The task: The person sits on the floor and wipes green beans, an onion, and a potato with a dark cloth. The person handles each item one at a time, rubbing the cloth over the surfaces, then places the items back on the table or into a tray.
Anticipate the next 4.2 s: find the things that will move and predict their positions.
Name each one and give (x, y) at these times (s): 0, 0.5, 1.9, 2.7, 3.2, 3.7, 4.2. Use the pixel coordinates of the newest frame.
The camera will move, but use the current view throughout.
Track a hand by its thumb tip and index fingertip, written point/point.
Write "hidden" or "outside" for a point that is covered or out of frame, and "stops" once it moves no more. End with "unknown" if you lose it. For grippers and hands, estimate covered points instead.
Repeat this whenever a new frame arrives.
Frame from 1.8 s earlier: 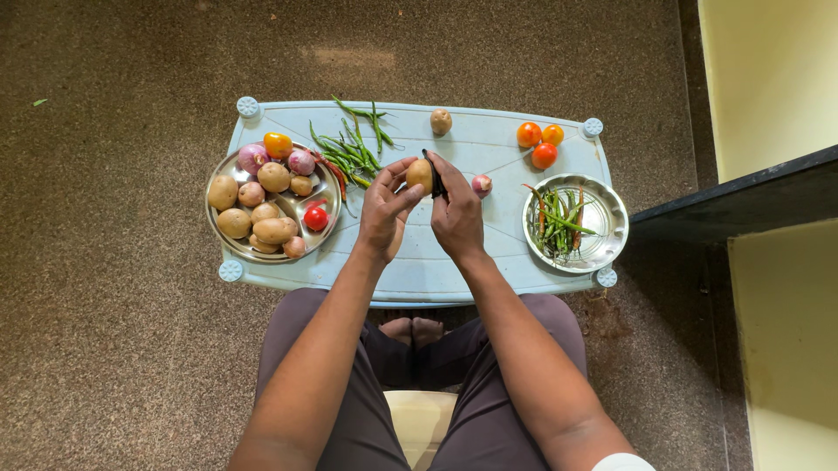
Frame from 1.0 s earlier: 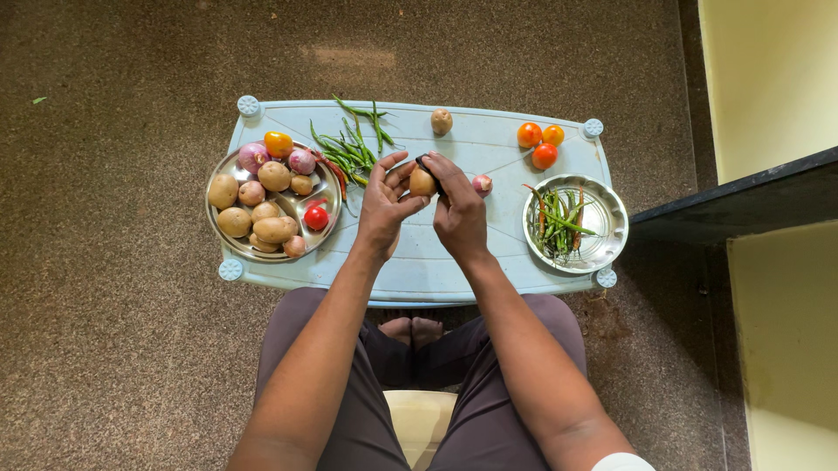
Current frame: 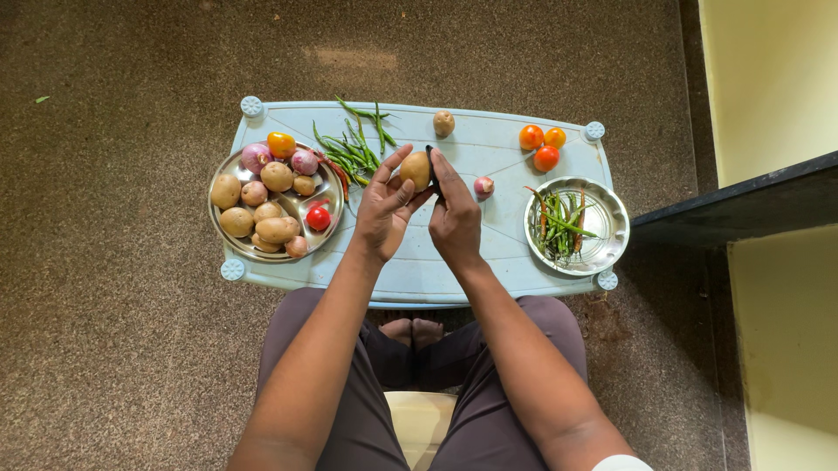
small dark cloth: (433, 173) hidden (420, 179) (419, 165) (438, 177) (418, 164) (438, 175)
left hand: (410, 184)/(407, 147) (404, 178)/(403, 167) (420, 186)/(403, 152) (424, 191)/(412, 158) (433, 197)/(424, 165) (423, 193)/(414, 163) (425, 191)/(419, 157)
right hand: (447, 196)/(435, 152) (431, 198)/(412, 163) (436, 202)/(420, 167) (437, 194)/(417, 166) (449, 195)/(434, 157) (438, 198)/(418, 163) (448, 195)/(438, 152)

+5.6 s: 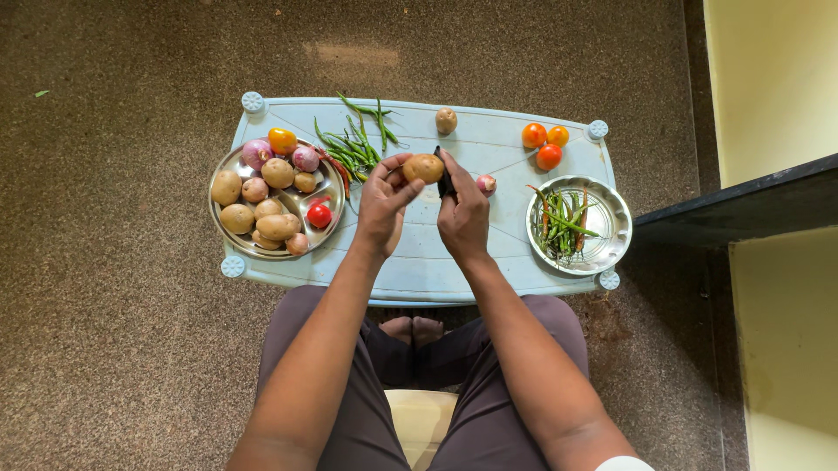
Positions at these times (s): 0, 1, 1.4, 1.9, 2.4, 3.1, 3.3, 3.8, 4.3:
small dark cloth: (444, 179) (421, 176) (437, 177) (427, 179) (435, 177) (436, 172) (432, 173) (426, 171) (420, 169)
left hand: (420, 184)/(408, 153) (410, 175)/(406, 151) (421, 189)/(415, 153) (417, 182)/(403, 146) (414, 179)/(408, 150) (429, 195)/(419, 159) (425, 186)/(414, 156) (434, 199)/(417, 156) (429, 197)/(417, 156)
right hand: (451, 188)/(443, 150) (439, 199)/(426, 161) (448, 194)/(436, 153) (441, 202)/(431, 161) (445, 196)/(435, 156) (447, 193)/(434, 152) (444, 193)/(432, 155) (443, 196)/(424, 160) (442, 197)/(422, 162)

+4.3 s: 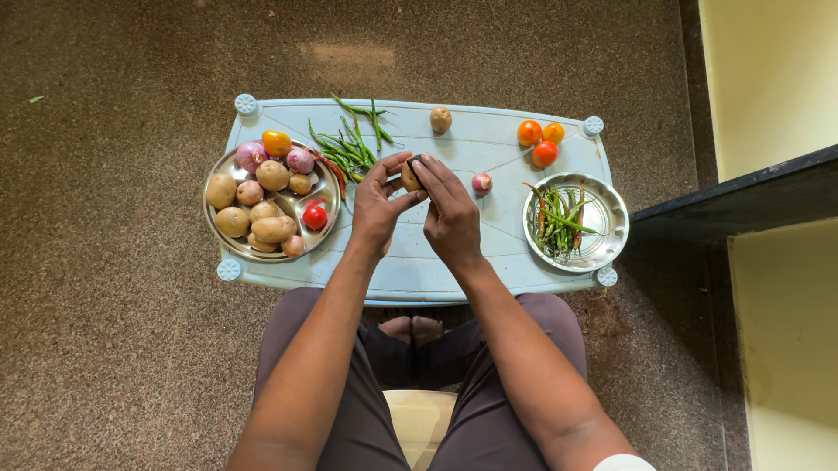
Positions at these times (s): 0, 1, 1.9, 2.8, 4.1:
left hand: (425, 196)/(411, 156) (423, 188)/(412, 155) (411, 181)/(414, 159) (428, 199)/(414, 159) (407, 179)/(406, 159)

